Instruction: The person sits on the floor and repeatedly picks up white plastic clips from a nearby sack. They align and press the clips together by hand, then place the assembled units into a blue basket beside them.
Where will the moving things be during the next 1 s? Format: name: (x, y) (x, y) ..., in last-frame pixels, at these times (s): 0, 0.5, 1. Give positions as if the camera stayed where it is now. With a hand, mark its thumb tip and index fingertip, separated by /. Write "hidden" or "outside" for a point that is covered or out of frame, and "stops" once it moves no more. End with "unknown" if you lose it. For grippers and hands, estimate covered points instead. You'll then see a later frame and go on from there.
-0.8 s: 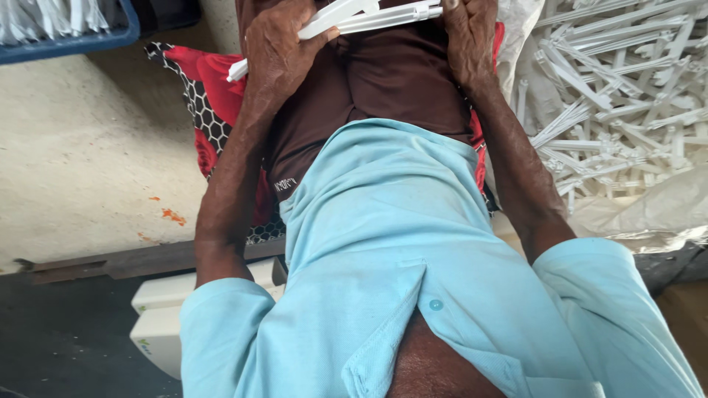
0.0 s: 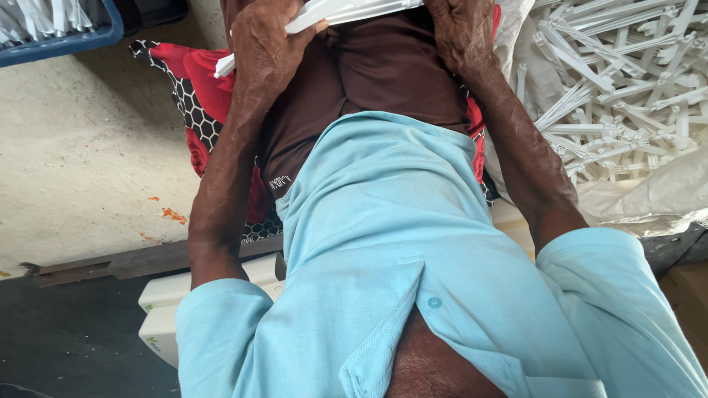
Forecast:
right hand: outside/(441, 15) (435, 7)/(436, 12) outside/(446, 5)

